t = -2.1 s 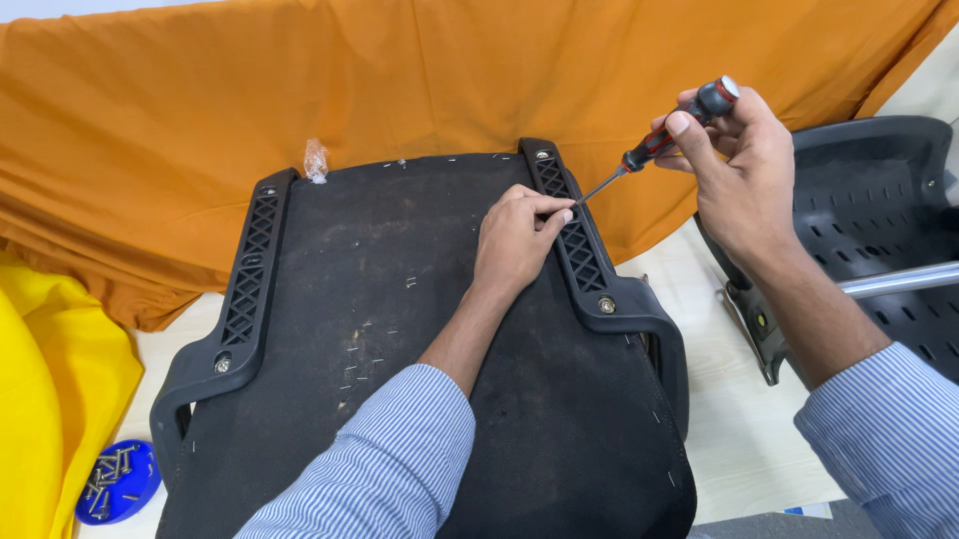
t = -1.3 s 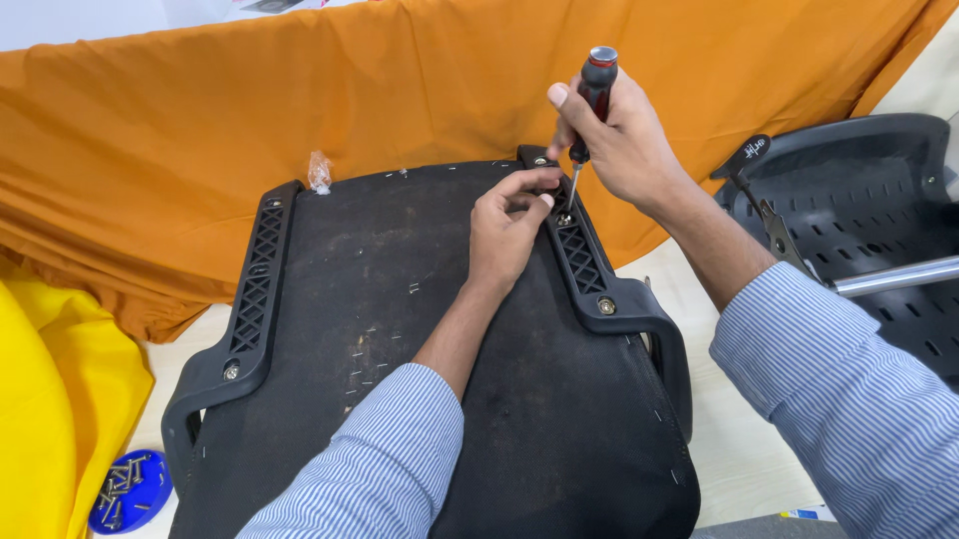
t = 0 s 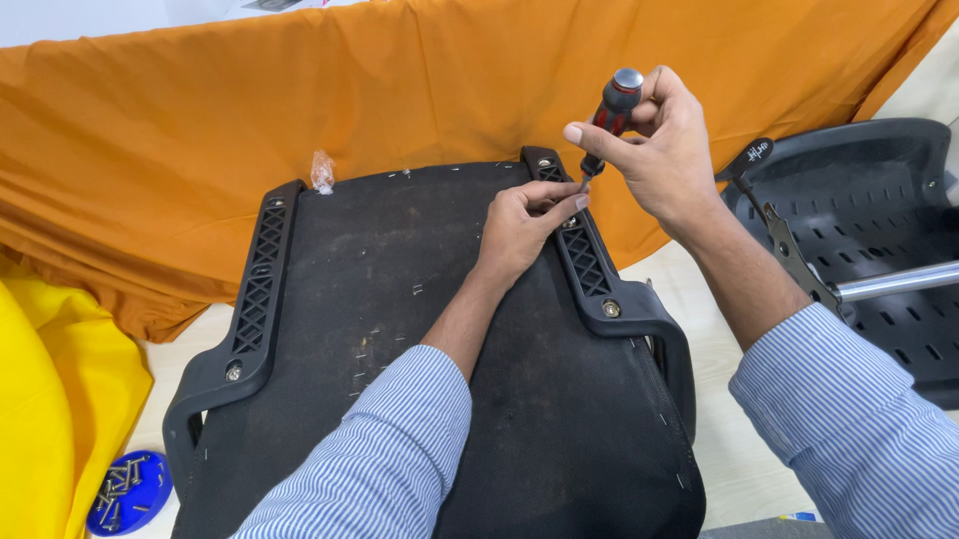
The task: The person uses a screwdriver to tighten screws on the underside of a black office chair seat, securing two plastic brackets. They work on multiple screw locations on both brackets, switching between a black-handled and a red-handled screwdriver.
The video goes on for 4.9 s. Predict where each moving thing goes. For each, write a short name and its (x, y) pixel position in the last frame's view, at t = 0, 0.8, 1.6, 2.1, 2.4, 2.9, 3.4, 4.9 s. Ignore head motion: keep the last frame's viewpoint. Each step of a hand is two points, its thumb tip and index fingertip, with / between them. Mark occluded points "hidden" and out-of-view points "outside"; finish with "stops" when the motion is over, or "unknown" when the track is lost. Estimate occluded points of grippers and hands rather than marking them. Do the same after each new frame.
black and red screwdriver: (607, 129) (618, 132) (604, 139) (595, 135) (611, 138) (598, 147) (611, 148) (611, 123)
left hand: (581, 203)/(580, 193) (586, 202)/(582, 194) (586, 206)/(582, 197) (586, 212)/(581, 195) (585, 205)/(585, 196) (578, 219)/(580, 203) (573, 226)/(569, 217) (579, 271)/(579, 251)
right hand: (582, 130)/(629, 114) (578, 143)/(590, 109) (561, 144)/(593, 117) (584, 147)/(610, 125) (585, 140)/(618, 87) (616, 120)/(597, 85) (611, 121)/(630, 94) (593, 99)/(603, 75)

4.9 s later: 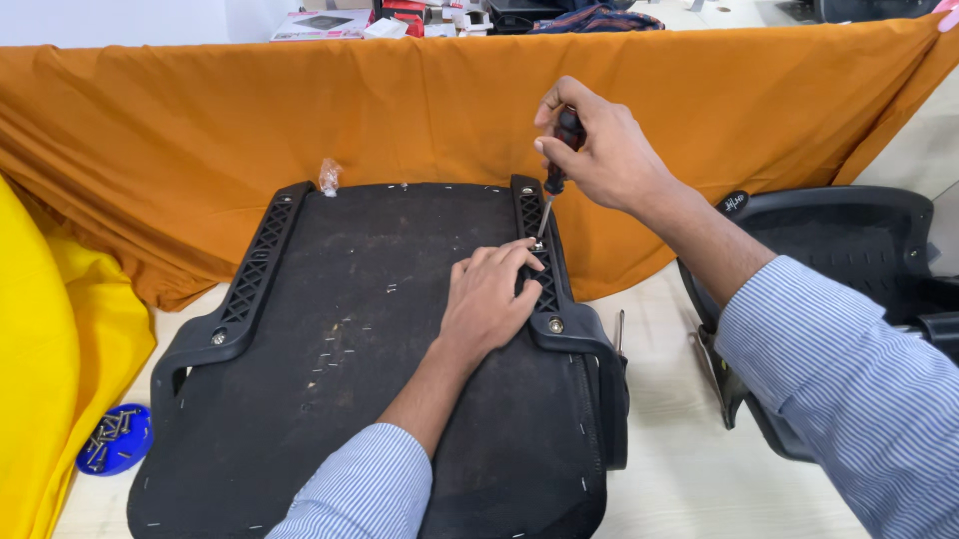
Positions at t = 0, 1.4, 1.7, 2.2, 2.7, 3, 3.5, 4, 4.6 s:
black and red screwdriver: (559, 162) (568, 177) (544, 168) (534, 173) (535, 160) (554, 154) (546, 164) (555, 164) (546, 170)
left hand: (530, 287)/(534, 270) (521, 275)/(532, 272) (520, 277)/(527, 270) (522, 274)/(531, 270) (521, 275)/(530, 268) (523, 275)/(532, 268) (528, 261)/(525, 231) (540, 240)/(536, 230) (538, 241)/(539, 234)
right hand: (544, 140)/(555, 121) (572, 142)/(576, 124) (528, 135)/(537, 124) (544, 113)/(520, 141) (535, 86)/(525, 118) (578, 90)/(558, 105) (570, 101)/(543, 117) (581, 102)/(541, 123) (556, 111)/(541, 129)

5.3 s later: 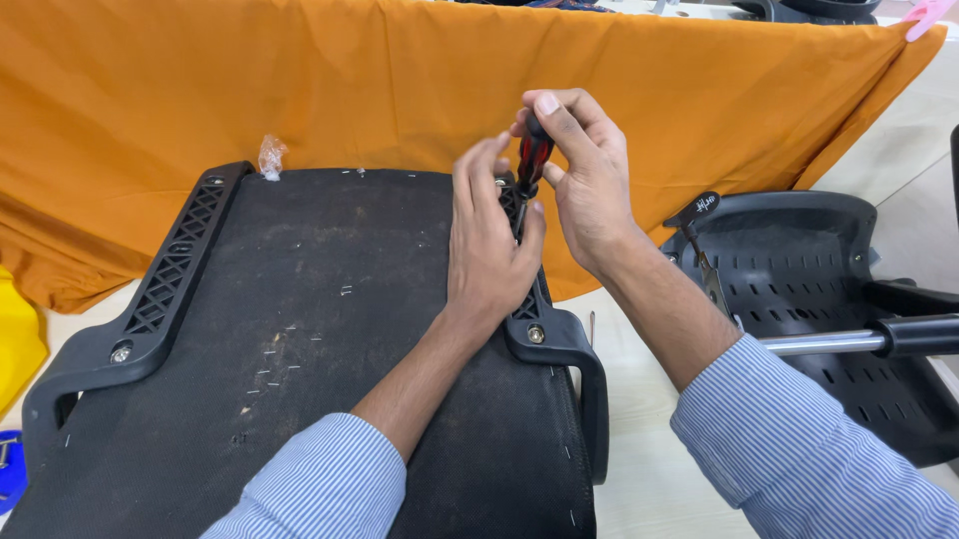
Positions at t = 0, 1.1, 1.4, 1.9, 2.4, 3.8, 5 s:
black and red screwdriver: (532, 162) (574, 172) (549, 164) (546, 149) (596, 212) (558, 161) (543, 183)
left hand: (534, 204)/(499, 132) (576, 192)/(583, 147) (587, 141)/(573, 143) (569, 139)/(579, 116) (640, 188)/(597, 238) (556, 139)/(588, 141) (526, 75)/(568, 146)
right hand: (554, 101)/(530, 111) (576, 217)/(539, 210) (516, 242)/(517, 230) (519, 243)/(520, 231) (514, 252)/(519, 232) (508, 247)/(517, 233) (559, 221)/(568, 188)

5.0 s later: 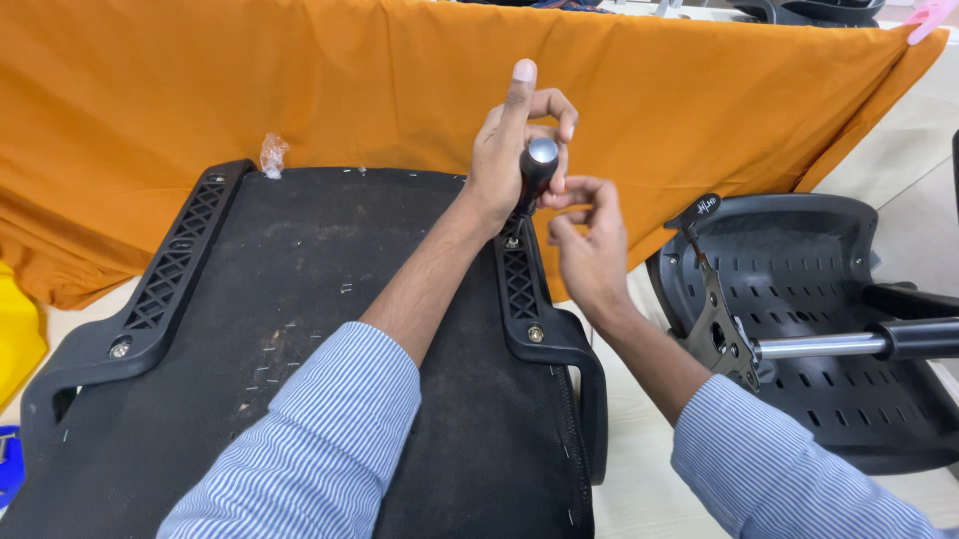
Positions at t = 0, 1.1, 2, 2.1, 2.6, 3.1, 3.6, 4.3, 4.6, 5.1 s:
black and red screwdriver: (533, 177) (530, 157) (518, 166) (509, 165) (503, 165) (518, 170) (492, 189) (526, 170) (548, 168) (564, 172)
left hand: (515, 65)/(559, 139) (515, 239)/(500, 206) (511, 239)/(506, 230) (509, 239)/(506, 230) (513, 241)/(507, 231) (511, 240)/(510, 229) (505, 243)/(503, 229) (540, 194)/(511, 176) (541, 196)/(525, 174) (534, 177)/(552, 208)
right hand: (551, 216)/(561, 181) (544, 153)/(529, 129) (528, 165)/(515, 150) (516, 154)/(520, 150) (505, 142)/(503, 143) (525, 172)/(520, 177) (503, 202)/(490, 174) (539, 96)/(515, 136) (566, 85)/(549, 119) (611, 103)/(587, 123)

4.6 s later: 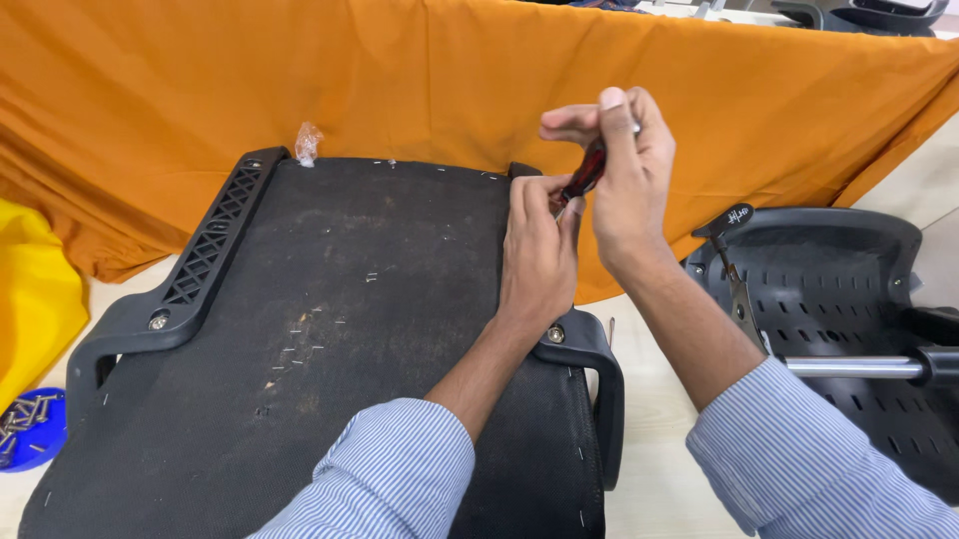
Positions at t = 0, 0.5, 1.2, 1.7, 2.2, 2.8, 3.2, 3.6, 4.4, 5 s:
black and red screwdriver: (586, 172) (601, 178) (589, 157) (569, 152) (553, 152) (563, 157) (582, 165) (608, 171) (578, 168) (563, 161)
left hand: (576, 200)/(562, 177) (569, 182)/(585, 214) (567, 157)/(551, 207) (554, 149)/(541, 203) (537, 160)/(543, 204) (545, 162)/(545, 207) (558, 172)/(557, 216) (570, 173)/(559, 223) (544, 251)/(531, 215) (556, 213)/(548, 190)
right hand: (612, 91)/(591, 123) (656, 110)/(630, 129) (624, 72)/(605, 113) (592, 61)/(572, 102) (572, 77)/(554, 73) (595, 80)/(556, 108) (618, 92)/(589, 116) (626, 125)/(629, 136) (585, 169)/(599, 160) (549, 143)/(582, 126)

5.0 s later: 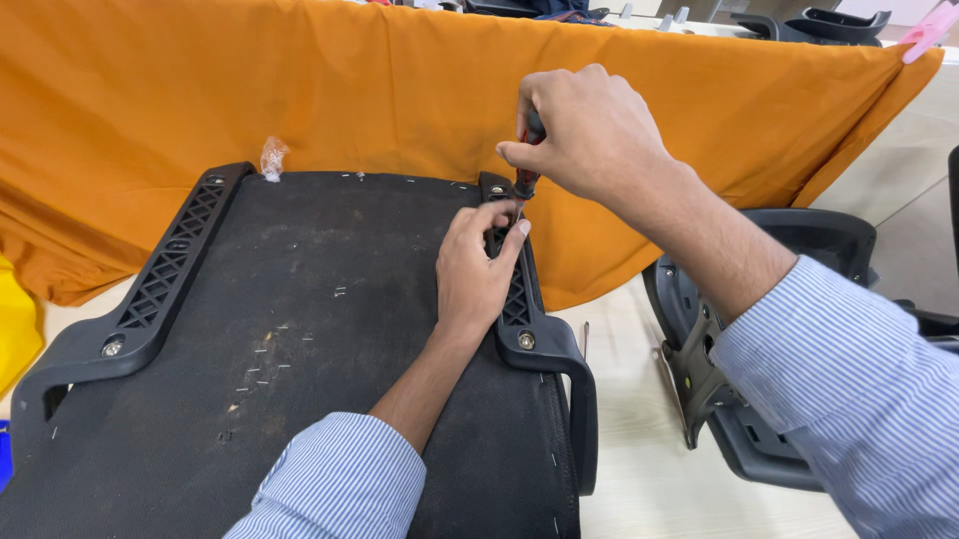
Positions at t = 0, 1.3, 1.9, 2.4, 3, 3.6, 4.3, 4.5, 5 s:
black and red screwdriver: (527, 171) (556, 173) (540, 178) (490, 174) (560, 178) (595, 198) (548, 172) (545, 166) (529, 163)
left hand: (523, 221)/(515, 199) (515, 238)/(519, 219) (514, 246)/(512, 227) (510, 246)/(508, 230) (441, 203)/(438, 177) (553, 291)/(542, 211) (522, 249)/(529, 229) (508, 252)/(504, 241) (509, 253)/(501, 246)
right hand: (512, 153)/(544, 136) (586, 102)/(569, 125) (561, 116)/(559, 129) (495, 125)/(484, 129) (609, 115)/(570, 129) (661, 157)/(619, 167) (583, 102)/(551, 153) (587, 104)/(550, 145) (564, 107)/(512, 125)

